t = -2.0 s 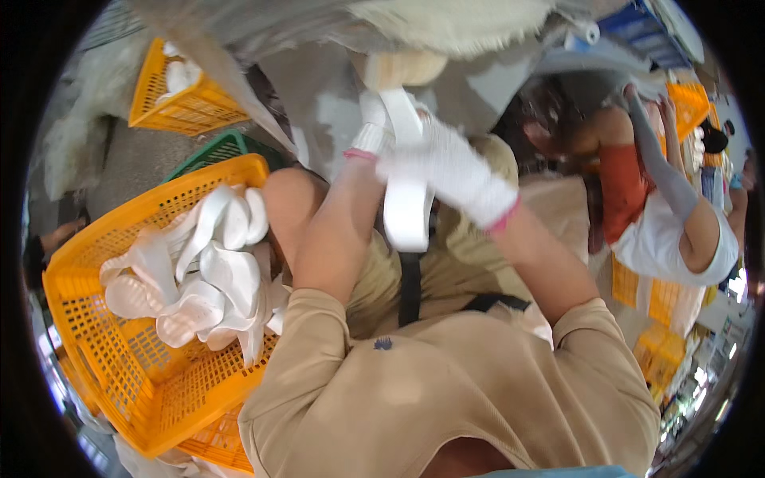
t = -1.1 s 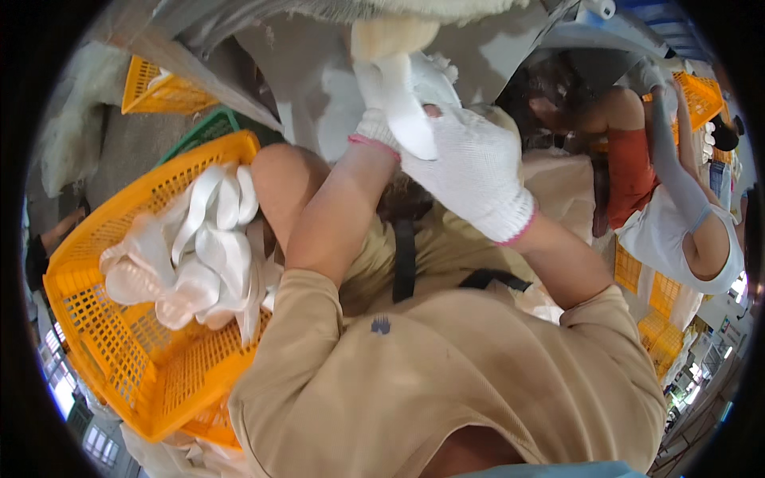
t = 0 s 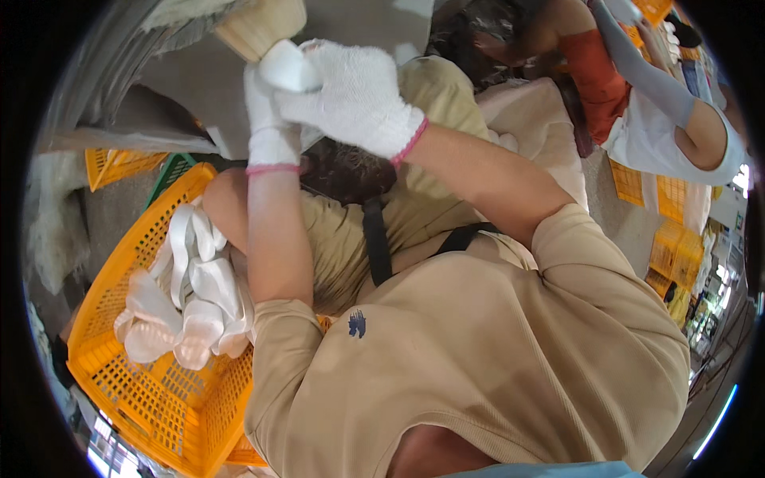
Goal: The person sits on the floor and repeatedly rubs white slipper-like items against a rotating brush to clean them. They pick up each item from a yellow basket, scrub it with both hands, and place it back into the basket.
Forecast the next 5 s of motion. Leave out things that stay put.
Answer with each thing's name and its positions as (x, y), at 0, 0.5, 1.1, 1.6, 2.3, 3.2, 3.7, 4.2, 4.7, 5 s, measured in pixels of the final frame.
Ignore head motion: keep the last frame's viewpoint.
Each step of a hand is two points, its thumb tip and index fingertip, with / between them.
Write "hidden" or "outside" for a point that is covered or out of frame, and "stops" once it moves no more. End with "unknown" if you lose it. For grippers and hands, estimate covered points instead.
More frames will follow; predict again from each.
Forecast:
white shoe sole: (289, 68) (298, 71) (332, 93) (336, 100) (474, 73) hidden hidden hidden hidden hidden
white shoe sole: hidden hidden hidden hidden hidden (225, 275) (451, 67) (361, 7) (338, 60) (401, 26)
left hand: (292, 58)/(302, 55) (267, 65)/(298, 42) (266, 72)/(301, 52) (283, 64)/(313, 60) (354, 91)/(350, 82) (348, 215)/(345, 172) (396, 31)/(398, 22) (308, 5)/outside (330, 73)/(304, 62) (354, 12)/(363, 10)
right hand: (283, 103)/(307, 75) (272, 106)/(296, 63) (337, 138)/(344, 122) (384, 162)/(394, 143) (518, 160)/(514, 139) (378, 184)/(346, 139) (500, 129)/(510, 90) (394, 12)/(392, 5) outside (420, 35)/(421, 25)

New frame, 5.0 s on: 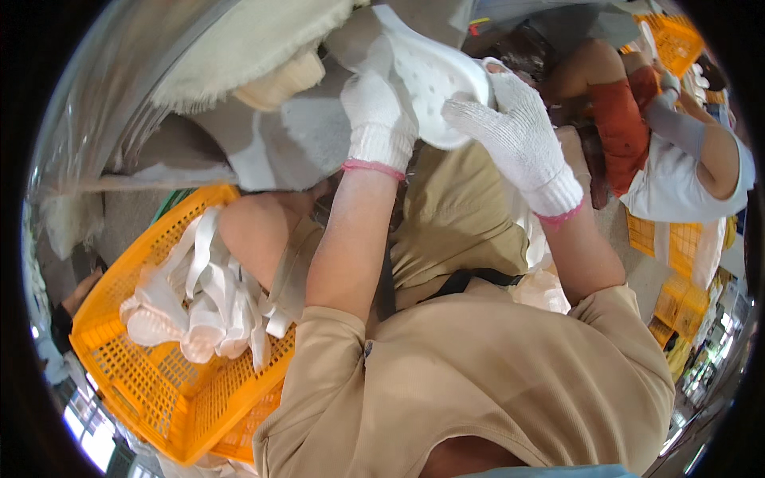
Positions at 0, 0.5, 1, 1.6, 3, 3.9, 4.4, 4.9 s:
white shoe sole: (424, 74) (347, 93) (384, 99) (325, 96) (347, 116) (317, 96) (326, 123) (318, 111)
left hand: (379, 50)/(390, 46) (336, 91)/(315, 92) (346, 73)/(389, 67) (306, 87)/(322, 79) (309, 73)/(356, 58) (287, 92)/(301, 85) (317, 98)/(317, 89) (318, 103)/(315, 91)
right hand: (437, 96)/(443, 79) (380, 23)/(397, 30) (431, 150)/(412, 124) (315, 129)/(328, 107) (342, 139)/(341, 111) (282, 134)/(321, 108) (297, 155)/(314, 111) (295, 148)/(312, 114)

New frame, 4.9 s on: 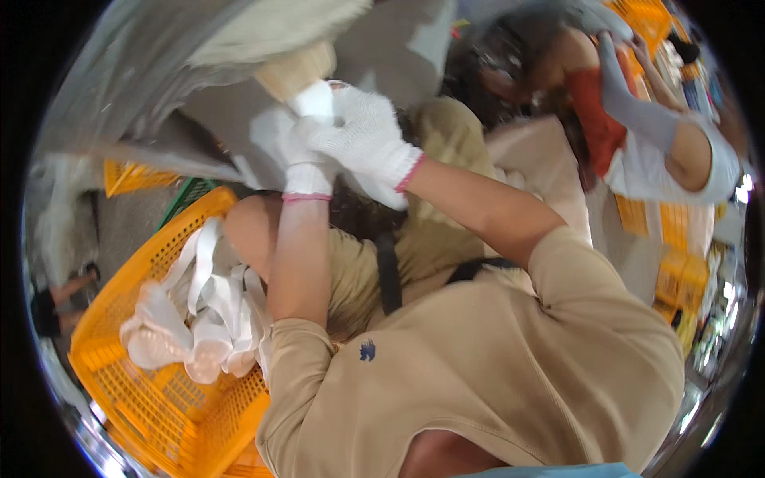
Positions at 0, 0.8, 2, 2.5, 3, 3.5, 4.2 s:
white shoe sole: (320, 110) (366, 136) (538, 161) hidden hidden hidden hidden
white shoe sole: hidden hidden (223, 257) (245, 250) (430, 55) (352, 64) (374, 37)
left hand: (318, 105)/(313, 95) (290, 102)/(306, 102) (222, 230)/(193, 222) (234, 265)/(208, 255) (372, 32)/(389, 19) (317, 103)/(292, 105) (338, 39)/(355, 37)
right hand: (304, 139)/(317, 111) (361, 156)/(365, 145) (537, 206)/(546, 178) (452, 208)/(439, 155) (467, 98)/(472, 78) (390, 32)/(395, 40) (392, 32)/(408, 32)

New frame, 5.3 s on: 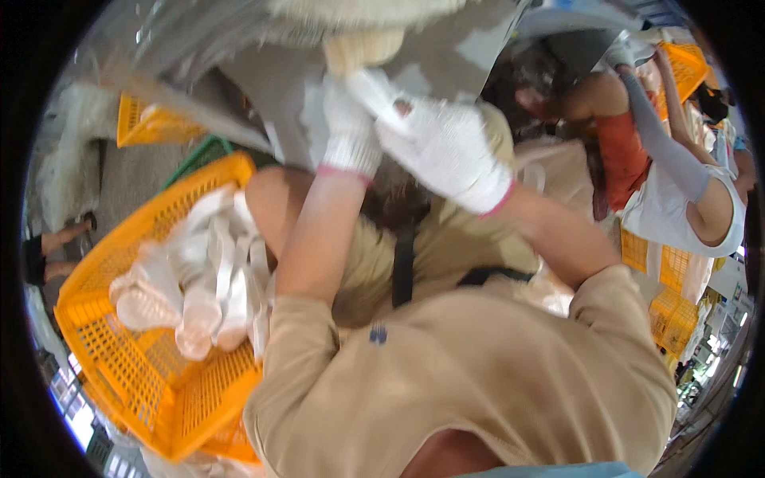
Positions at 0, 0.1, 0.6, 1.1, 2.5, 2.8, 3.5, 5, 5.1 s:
white shoe sole: (377, 98) (374, 86) (386, 128) (383, 94) (401, 168) (406, 148) (567, 180) hidden hidden
white shoe sole: hidden hidden hidden hidden hidden hidden hidden (488, 69) (463, 56)
left hand: (354, 59)/(385, 59) (340, 64)/(373, 63) (339, 60)/(365, 47) (331, 69)/(395, 53) (332, 78)/(363, 64) (365, 84)/(388, 76) (301, 213)/(284, 201) (438, 34)/(447, 25) (415, 25)/(422, 18)
right hand: (384, 116)/(384, 99) (372, 107)/(385, 96) (336, 109)/(335, 105) (382, 124)/(396, 92) (350, 119)/(352, 95) (396, 187)/(409, 162) (575, 223)/(581, 210) (522, 128)/(531, 97) (493, 90)/(497, 64)

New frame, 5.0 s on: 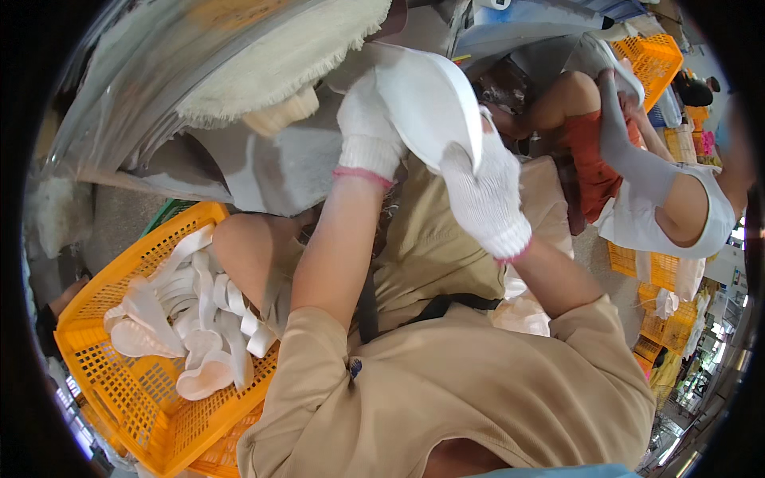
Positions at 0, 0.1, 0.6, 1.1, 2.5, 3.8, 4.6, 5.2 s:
white shoe sole: (424, 102) (402, 90) (342, 147) (379, 71) (313, 122) (315, 141) (323, 135) (336, 169)
left hand: (377, 71)/(389, 59) (358, 64)/(369, 54) (333, 145)/(329, 134) (342, 73)/(351, 79) (308, 114)/(314, 100) (294, 120)/(324, 102) (287, 122)/(325, 104) (308, 132)/(303, 130)
right hand: (456, 160)/(465, 125) (425, 124)/(429, 96) (363, 85)/(375, 84) (389, 75)/(403, 64) (298, 153)/(317, 140) (304, 167)/(318, 137) (289, 166)/(319, 131) (326, 198)/(333, 157)

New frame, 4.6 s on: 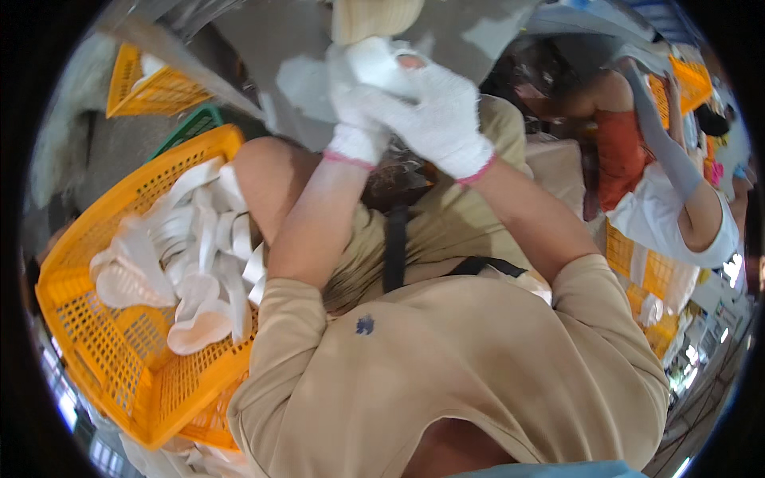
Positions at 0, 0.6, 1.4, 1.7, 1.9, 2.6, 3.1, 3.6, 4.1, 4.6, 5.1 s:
white shoe sole: (380, 67) (388, 104) (412, 128) (448, 117) (561, 190) hidden hidden hidden hidden hidden hidden
white shoe sole: hidden hidden hidden hidden hidden (480, 131) (473, 36) (409, 87) (427, 15) (467, 49) (375, 61)
left hand: (335, 50)/(379, 39) (361, 62)/(353, 60) (337, 48)/(349, 41) (383, 53)/(396, 47) (267, 168)/(252, 156) (445, 130)/(436, 105) (432, 15)/(439, 14) (394, 83)/(381, 79) (390, 13)/(399, 20) (437, 22)/(433, 16) (338, 38)/(385, 32)
right hand: (349, 87)/(383, 59) (378, 131)/(391, 90) (405, 117)/(395, 104) (494, 162)/(490, 140) (573, 210)/(577, 202) (548, 173)/(539, 166) (506, 72)/(503, 53) (458, 5)/(459, 9) (468, 20)/(479, 22) (476, 88)/(484, 53) (399, 103)/(399, 89)

